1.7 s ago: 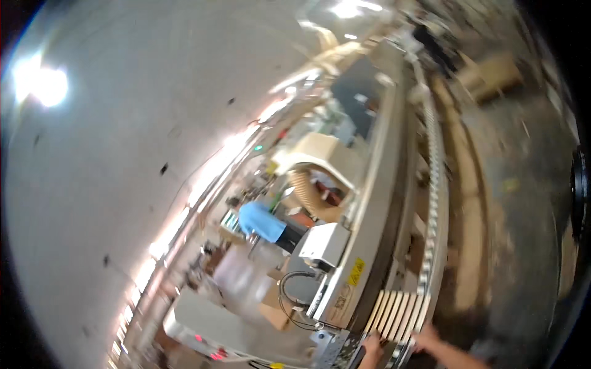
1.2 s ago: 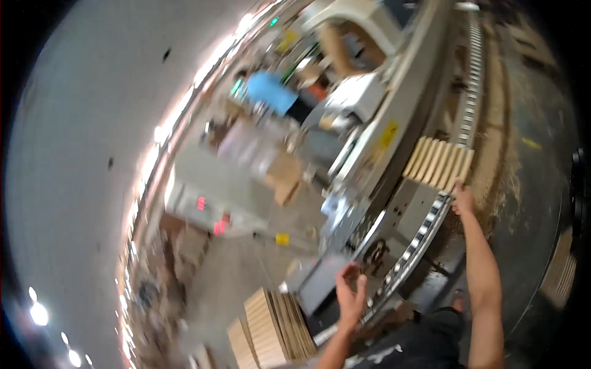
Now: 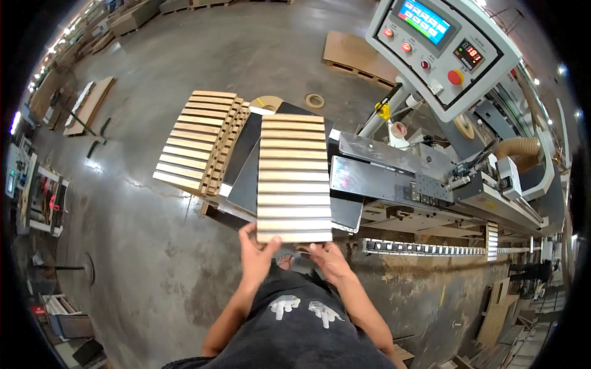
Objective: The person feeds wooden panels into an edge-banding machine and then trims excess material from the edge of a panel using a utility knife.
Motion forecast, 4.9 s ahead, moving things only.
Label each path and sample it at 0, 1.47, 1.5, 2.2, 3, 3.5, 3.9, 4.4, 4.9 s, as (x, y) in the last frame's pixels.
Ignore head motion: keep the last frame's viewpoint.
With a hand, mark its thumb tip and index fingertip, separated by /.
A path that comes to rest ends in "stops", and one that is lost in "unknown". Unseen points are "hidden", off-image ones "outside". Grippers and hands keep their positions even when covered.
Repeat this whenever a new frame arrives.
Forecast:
slatted wooden panel with black back: (294, 175) (405, 216) (405, 216) (437, 217) (466, 243) (500, 258) (496, 248) stops
slatted wooden panel with black back: (247, 180) (247, 180) (247, 180) (247, 180) (247, 180) (247, 180) (247, 180) (278, 164) (280, 167)
left hand: (278, 237)/(261, 225) (361, 225)/(357, 212) (363, 224)/(357, 212) (389, 225)/(378, 211) (415, 220)/(399, 208) (436, 232)/(431, 222) (356, 209)/(353, 200) (237, 206)/(223, 199) (249, 215)/(232, 207)
right hand: (312, 246)/(309, 237) (347, 268)/(342, 264) (347, 267)/(341, 263) (369, 265)/(362, 273) (415, 257)/(410, 254) (443, 254)/(435, 255) (451, 261)/(445, 260) (363, 268)/(361, 269) (294, 237)/(310, 219)

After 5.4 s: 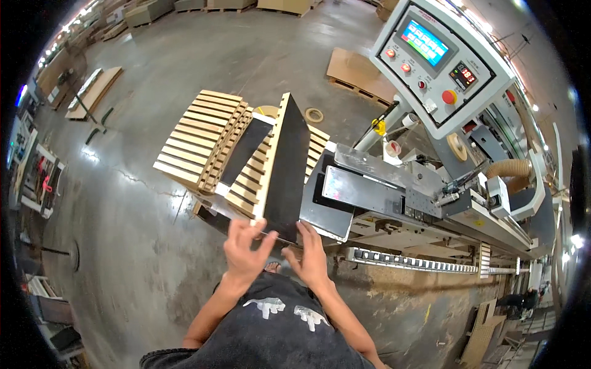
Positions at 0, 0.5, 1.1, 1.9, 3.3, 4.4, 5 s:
slatted wooden panel with black back: (284, 171) (326, 196) (353, 246) (367, 234) (427, 245) (498, 263) (498, 263)
slatted wooden panel with black back: (254, 175) (254, 175) (254, 175) (254, 175) (254, 175) (280, 172) (290, 209)
left hand: (272, 234)/(262, 221) (316, 233)/(298, 215) (351, 234)/(345, 228) (366, 219)/(353, 212) (419, 234)/(414, 229) (243, 202)/(230, 194) (284, 251)/(280, 244)
right hand: (290, 245)/(301, 224) (340, 253)/(348, 241) (334, 294)/(327, 293) (357, 268)/(347, 269) (425, 263)/(419, 265) (314, 266)/(314, 264) (309, 261)/(313, 248)

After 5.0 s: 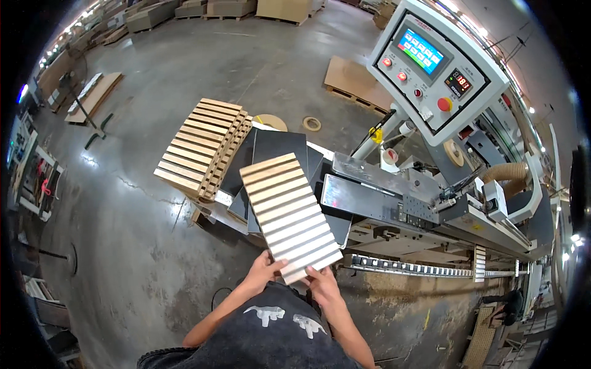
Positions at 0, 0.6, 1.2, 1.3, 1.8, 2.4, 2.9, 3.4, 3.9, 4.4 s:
slatted wooden panel with black back: (289, 218) (352, 254) (373, 244) (379, 240) (394, 230) (427, 251) (443, 261) (486, 271) (481, 253) (481, 253)
slatted wooden panel with black back: (279, 148) (279, 148) (279, 148) (279, 148) (279, 148) (279, 148) (279, 148) (279, 148) (279, 148) (278, 183)
left hand: (284, 259)/(280, 252) (328, 277)/(327, 258) (344, 248)/(342, 241) (347, 243)/(345, 238) (359, 235)/(348, 228) (387, 240)/(379, 234) (410, 241)/(395, 234) (414, 249)/(410, 245) (294, 245)/(286, 239) (251, 230)/(242, 222)
right hand: (308, 269)/(312, 256) (327, 310)/(329, 304) (328, 291)/(319, 291) (335, 285)/(325, 286) (346, 275)/(333, 278) (375, 276)/(367, 276) (401, 274)/(394, 276) (428, 272)/(420, 274) (398, 298)/(395, 302) (320, 257)/(326, 251)

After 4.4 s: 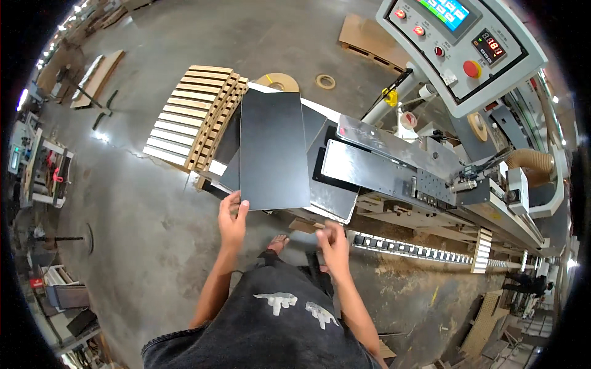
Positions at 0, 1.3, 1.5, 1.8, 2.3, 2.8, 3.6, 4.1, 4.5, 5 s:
slatted wooden panel with black back: (273, 150) (330, 229) (345, 237) (363, 234) (377, 214) (388, 212) (384, 212) (365, 217) (383, 216) (413, 219)
left hand: (243, 202)/(235, 193) (303, 255)/(306, 241) (318, 262)/(324, 246) (346, 233)/(347, 218) (360, 198)/(354, 191) (363, 194)/(355, 186) (337, 182)/(344, 185) (338, 191)/(355, 196) (357, 198)/(353, 192) (369, 197)/(354, 185)
right hand: (318, 233)/(327, 225) (372, 275)/(363, 267) (372, 288)/(363, 279) (374, 288)/(366, 278) (355, 253)/(356, 258) (350, 250)/(355, 252) (344, 269)/(334, 267) (350, 274)/(349, 264) (353, 258)/(351, 252) (363, 253)/(361, 248)

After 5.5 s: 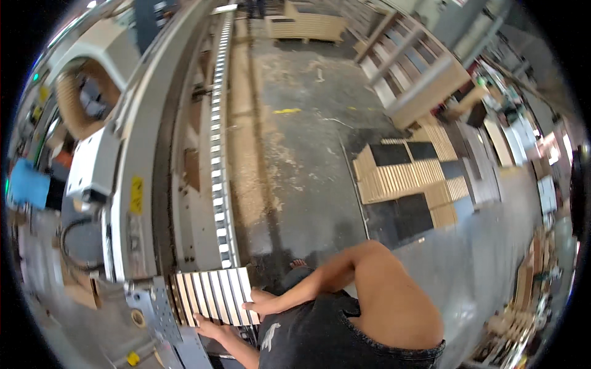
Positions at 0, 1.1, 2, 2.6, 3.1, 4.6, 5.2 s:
slatted wooden panel with black back: (216, 297) (187, 200) (187, 200) (187, 200) (187, 200) (187, 200) hidden
slatted wooden panel with black back: outside outside outside outside outside outside (188, 345)
left hand: (193, 312)/(194, 320) (186, 301)/(179, 298) outside outside outside/(253, 368) (214, 345)/(213, 341) (209, 324)/(212, 323)
right hand: (241, 303)/(244, 295) (266, 297)/(263, 298) outside (286, 356)/(276, 349) (298, 341)/(293, 332) (256, 342)/(260, 331) (255, 318)/(254, 301)

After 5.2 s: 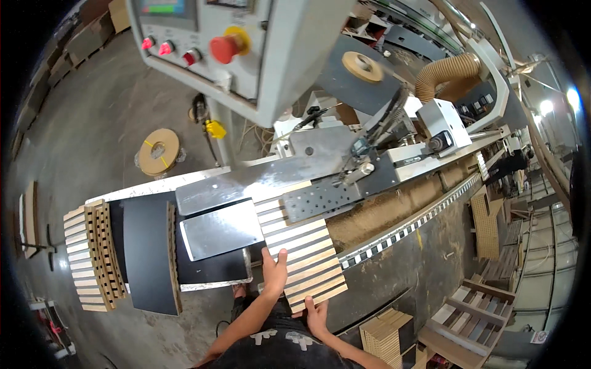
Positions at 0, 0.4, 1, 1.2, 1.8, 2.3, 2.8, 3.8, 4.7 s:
slatted wooden panel with black back: (300, 249) (372, 247) (432, 243) (445, 247) (436, 257) stops
slatted wooden panel with black back: (151, 256) (151, 256) (151, 256) (151, 256) (151, 256) (160, 244) (158, 267) (172, 267) (250, 274)
left hand: (284, 248)/(271, 245) (315, 232)/(304, 229) (351, 208)/(328, 206) (364, 209)/(351, 205) (187, 303)/(180, 299) (149, 294)/(139, 293) (160, 311)/(153, 308) (155, 302)/(154, 276) (209, 295)/(231, 284)
right hand: (309, 296)/(317, 288) (339, 277)/(342, 271) (369, 248)/(369, 246) (383, 237)/(381, 236) (414, 219)/(404, 219) (301, 287)/(300, 286) (195, 317)/(200, 288) (242, 308)/(230, 305) (299, 307)/(291, 303)

